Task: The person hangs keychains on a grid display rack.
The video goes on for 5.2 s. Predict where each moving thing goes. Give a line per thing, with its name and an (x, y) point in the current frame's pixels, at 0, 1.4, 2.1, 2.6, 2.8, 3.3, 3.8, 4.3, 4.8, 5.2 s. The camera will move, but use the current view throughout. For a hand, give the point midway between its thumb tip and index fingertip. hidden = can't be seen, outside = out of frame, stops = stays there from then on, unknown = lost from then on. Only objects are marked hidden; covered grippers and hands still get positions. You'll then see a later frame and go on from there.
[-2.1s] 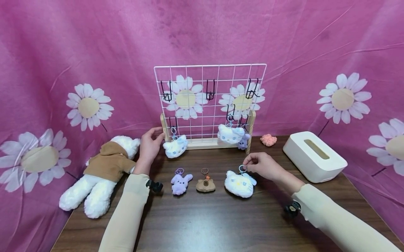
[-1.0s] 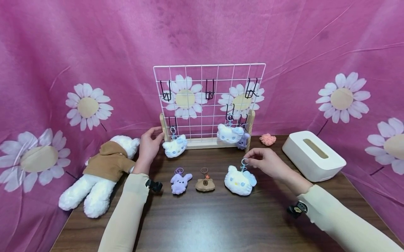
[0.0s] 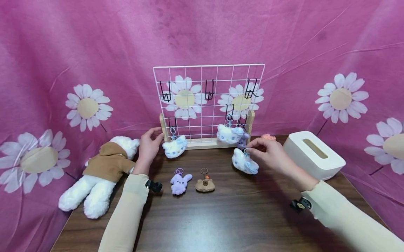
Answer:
white plush cat keychain: (245, 162) (254, 122) (252, 119) stops
right hand: (252, 150) (266, 97) (263, 94) (260, 90) (260, 89) (261, 92) (268, 98) (254, 118) (234, 138) (221, 153)

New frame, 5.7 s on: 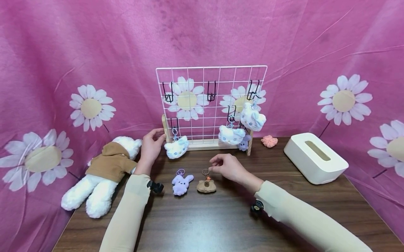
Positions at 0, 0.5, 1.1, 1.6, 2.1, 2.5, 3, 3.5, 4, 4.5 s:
brown plush capybara keychain: (206, 186) (206, 186) (203, 186) (202, 184) (202, 183) (202, 184) (205, 179) (211, 168) (211, 162) (211, 149)
right hand: (213, 167) (209, 173) (209, 175) (210, 175) (215, 172) (214, 170) (215, 166) (214, 160) (214, 152) (215, 136)

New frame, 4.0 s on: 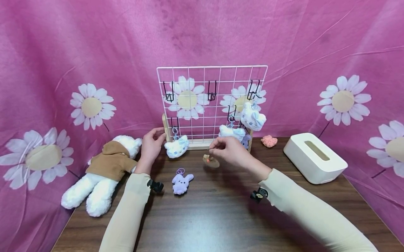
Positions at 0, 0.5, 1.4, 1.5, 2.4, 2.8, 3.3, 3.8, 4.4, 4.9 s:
brown plush capybara keychain: (211, 161) (212, 148) (214, 125) (214, 122) (212, 116) (210, 114) stops
right hand: (214, 152) (215, 135) (219, 103) (220, 101) (220, 97) (219, 96) (219, 94) (221, 96) (210, 131) (195, 156)

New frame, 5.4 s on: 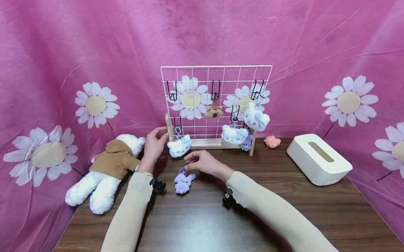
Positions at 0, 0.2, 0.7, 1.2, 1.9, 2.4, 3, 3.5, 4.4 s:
purple plush bunny keychain: (183, 183) (183, 183) (183, 184) (183, 183) (183, 183) (183, 183) (183, 183) (183, 183) (183, 165)
right hand: (188, 165) (187, 167) (186, 171) (186, 172) (189, 173) (188, 174) (189, 172) (189, 166) (185, 153)

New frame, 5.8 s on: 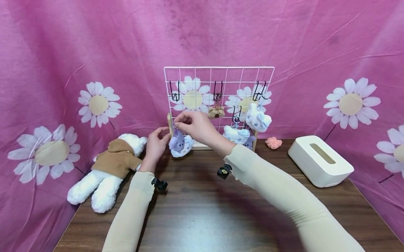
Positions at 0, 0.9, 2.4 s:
purple plush bunny keychain: (178, 142) (173, 120) (177, 114)
right hand: (178, 124) (176, 98) (181, 95)

